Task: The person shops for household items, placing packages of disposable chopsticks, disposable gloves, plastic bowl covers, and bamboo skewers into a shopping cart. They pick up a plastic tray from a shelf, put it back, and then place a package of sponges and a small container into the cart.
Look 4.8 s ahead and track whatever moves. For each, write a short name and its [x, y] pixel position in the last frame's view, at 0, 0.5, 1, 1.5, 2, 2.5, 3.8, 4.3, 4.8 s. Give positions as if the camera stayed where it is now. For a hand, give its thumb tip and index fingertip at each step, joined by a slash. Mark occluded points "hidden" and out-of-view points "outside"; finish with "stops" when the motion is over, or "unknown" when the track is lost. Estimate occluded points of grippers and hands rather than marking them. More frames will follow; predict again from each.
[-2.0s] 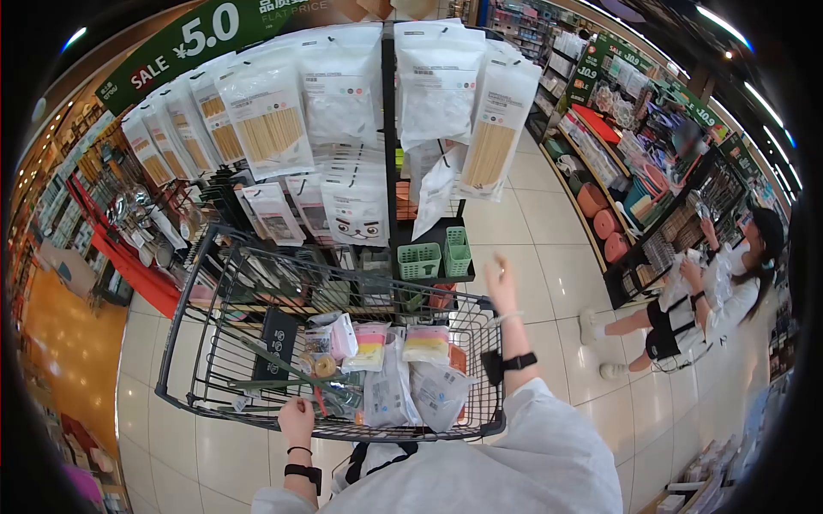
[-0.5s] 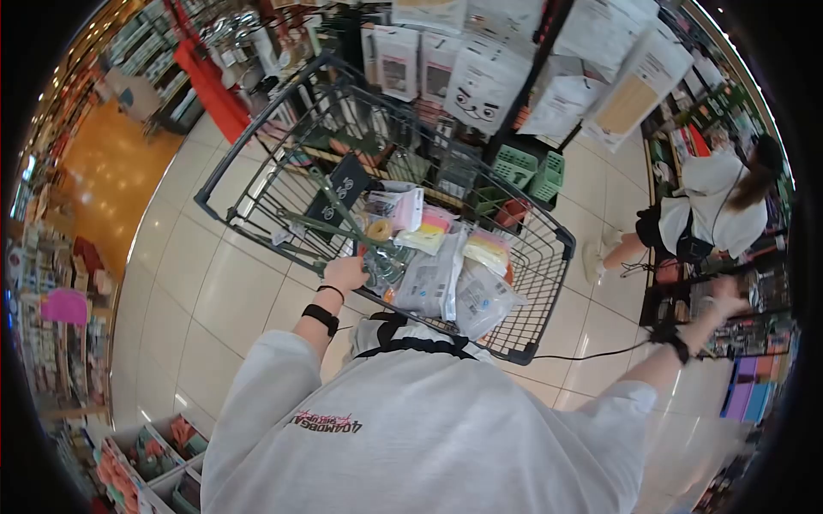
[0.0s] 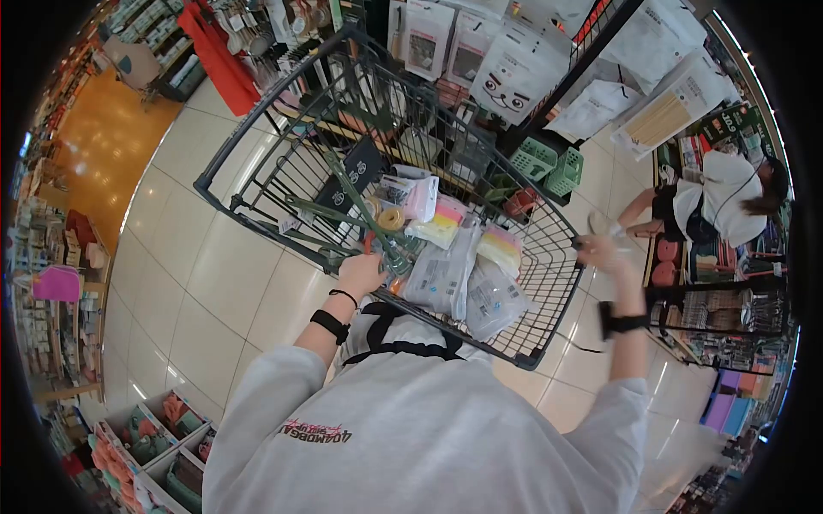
dark wire shopping cart: [392, 212] [419, 212] [415, 211] [400, 194] [385, 204] [385, 209] [426, 207] [398, 191] [382, 200]
left hand: [385, 275]/[376, 267] [391, 274]/[390, 264] [372, 272]/[372, 261] [372, 268]/[373, 259] [369, 267]/[370, 259] [367, 258]/[362, 255] [370, 266]/[365, 260] [372, 272]/[364, 270] [371, 277]/[362, 269]
right hand: [581, 257]/[581, 242] [629, 228]/[658, 192] [764, 311]/[774, 306] [770, 257]/[769, 259] [759, 242]/[757, 241] [491, 274]/[498, 255] [457, 320]/[460, 319] [452, 310]/[462, 308] [468, 277]/[464, 275]

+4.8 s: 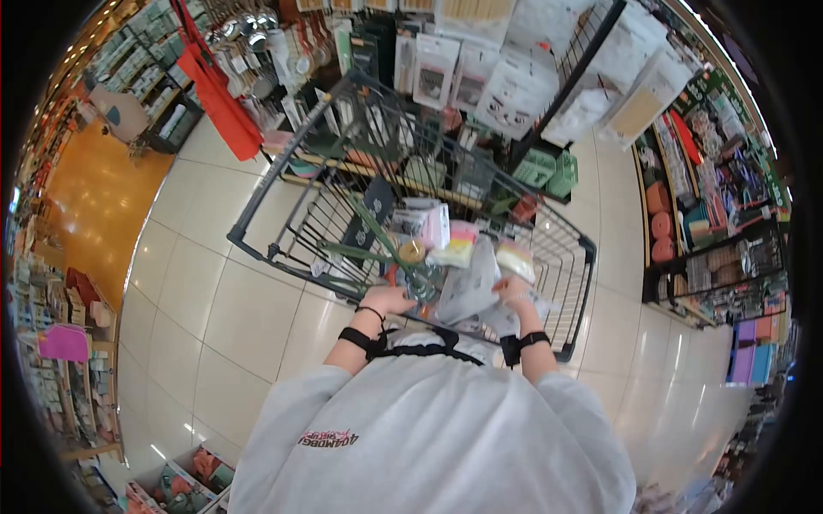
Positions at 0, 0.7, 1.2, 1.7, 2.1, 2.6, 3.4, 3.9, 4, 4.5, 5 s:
dark wire shopping cart: [414, 231] [417, 208] [417, 208] [417, 208] [417, 208] [417, 208] [417, 208] [400, 222] [401, 219] [393, 225] [428, 225]
white package with cartoon face: [468, 285] [495, 258] [402, 222] [332, 247] [394, 249] [409, 225] [402, 238] [394, 239] stops
pack of pink and yellow sponges: [516, 260] [516, 260] [516, 260] [516, 260] [516, 260] [484, 231] [455, 188] [450, 276] stops
left hand: [415, 304]/[402, 298] [469, 296]/[461, 240] [387, 252]/[366, 237] [341, 267]/[315, 260] [386, 276]/[360, 258] [392, 287]/[383, 279] [420, 275]/[406, 269] [366, 291]/[355, 271] [350, 302]/[339, 288] [343, 298]/[338, 294] [345, 291]/[336, 293]
right hand: [498, 290]/[494, 290] [532, 230]/[537, 237] [508, 227]/[505, 223] [494, 311]/[497, 305] [498, 282]/[501, 273] [485, 242]/[487, 235] [506, 227]/[505, 203] [493, 307]/[489, 297] [494, 297]/[490, 287] [521, 273]/[518, 259] [540, 269]/[537, 264]

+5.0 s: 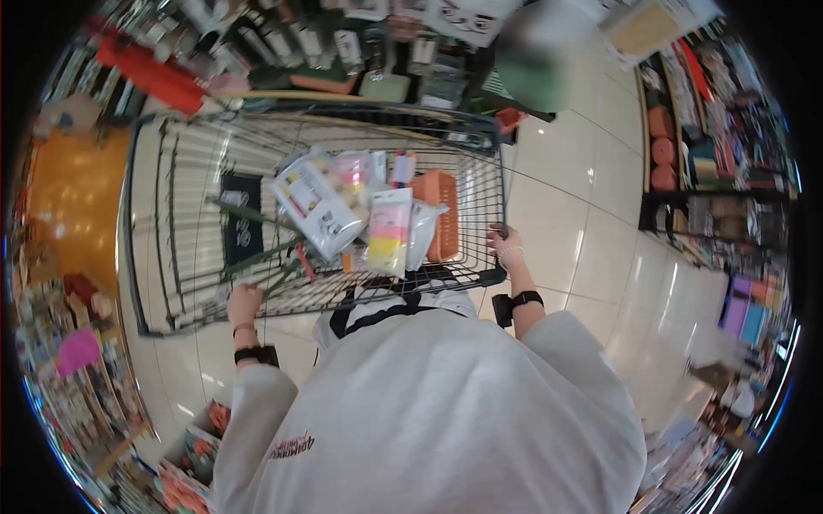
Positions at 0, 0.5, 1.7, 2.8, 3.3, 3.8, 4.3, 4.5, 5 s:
dark wire shopping cart: [321, 216] [348, 184] [307, 184] [227, 191] [195, 175] [165, 177] [154, 174] stops
left hand: [258, 290]/[253, 291] [248, 285]/[244, 286] [260, 285]/[266, 294] [212, 257]/[218, 265] [180, 237]/[185, 245] [157, 230]/[159, 237] [146, 220]/[147, 226] stops
right hand: [494, 235]/[490, 227] [495, 203]/[497, 197] [423, 137]/[423, 132] [349, 117]/[353, 113] [294, 110]/[299, 107] [261, 121]/[268, 119] [248, 123]/[255, 122] stops

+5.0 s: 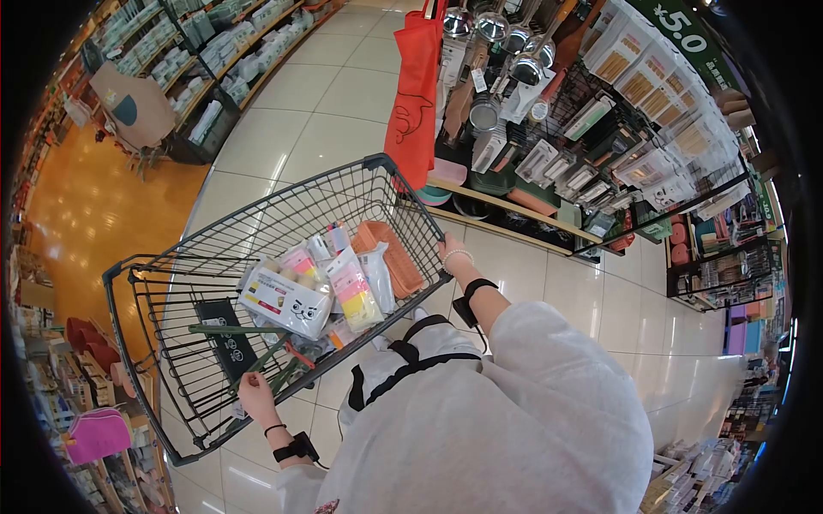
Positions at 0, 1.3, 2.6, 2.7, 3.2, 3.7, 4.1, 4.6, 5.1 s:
dark wire shopping cart: [280, 302] [309, 305] [515, 318] [541, 326] [581, 322] [608, 318] [618, 326] [642, 340] [657, 345]
left hand: [257, 374]/[258, 379] [285, 391]/[280, 392] [498, 405]/[487, 406] [518, 407]/[509, 406] [565, 397]/[553, 399] [598, 388]/[588, 391] [608, 386]/[604, 389] [633, 383]/[629, 385] [647, 379]/[643, 382]
right hand: [440, 243]/[445, 241] [451, 249]/[456, 245] [570, 311]/[575, 292] [585, 324]/[589, 304] [601, 332]/[601, 312] [755, 358]/[761, 359] [758, 374]/[763, 376] [757, 394]/[759, 395] [753, 407]/[754, 407]

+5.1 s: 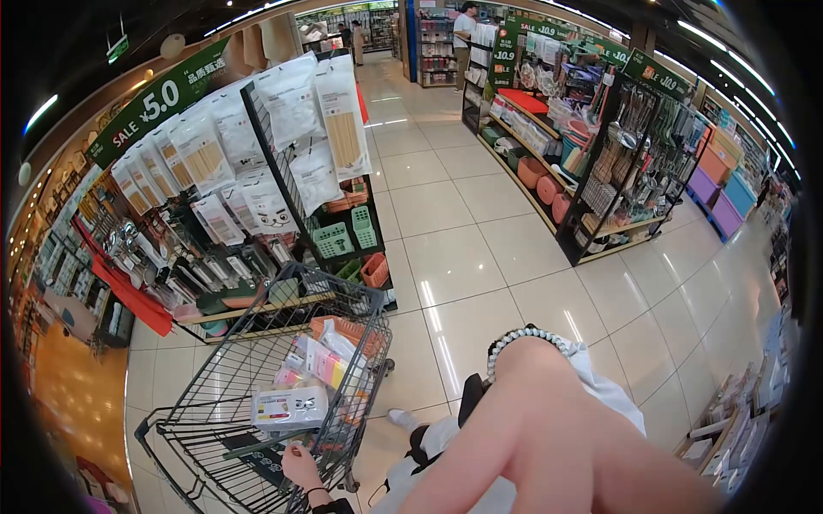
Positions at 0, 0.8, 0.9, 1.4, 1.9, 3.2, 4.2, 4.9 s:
dark wire shopping cart: [276, 392] [300, 377] [301, 377] [331, 374] [350, 380] [405, 323] [420, 200] [409, 149]
left hand: [296, 445]/[296, 450] [326, 449]/[327, 453] [328, 449]/[329, 453] [343, 445]/[344, 450] [364, 435]/[364, 440] [427, 389]/[428, 393] [455, 230]/[462, 232] [449, 155]/[452, 160]

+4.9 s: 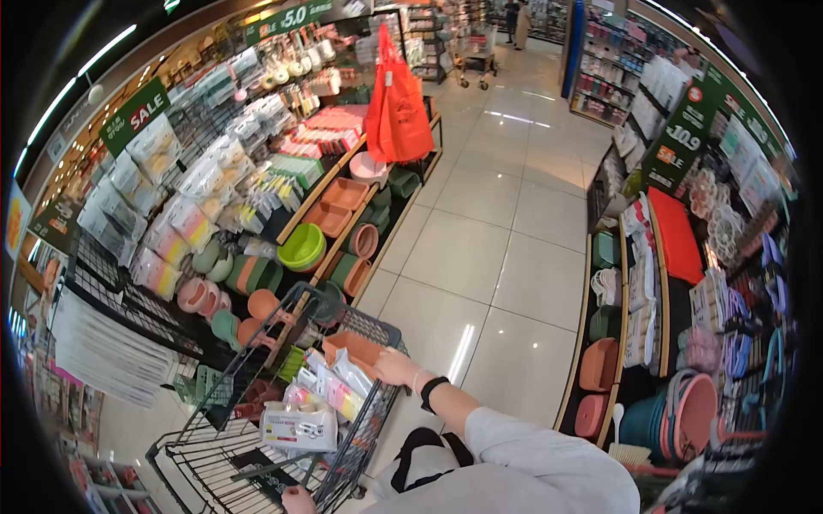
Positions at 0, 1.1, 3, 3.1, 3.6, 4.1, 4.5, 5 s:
dark wire shopping cart: [285, 414] [332, 337] [330, 304] stops
orange perforated plastic tray: [355, 352] [355, 352] [343, 241] [335, 230] [330, 129] [363, 161] [338, 169] [331, 175]
left hand: [300, 486]/[300, 491] [355, 373]/[359, 378] [324, 82]/[318, 81] [331, 94]/[322, 92] [391, 204]/[387, 204] [389, 191]/[386, 194] [397, 176]/[394, 180] [397, 168]/[395, 172]
right hand: [375, 372]/[384, 374] [393, 244]/[395, 245] [345, 236]/[340, 239] [346, 220]/[341, 225] [351, 109]/[344, 110] [391, 160]/[391, 163] [354, 164]/[358, 165] [343, 166]/[344, 169]

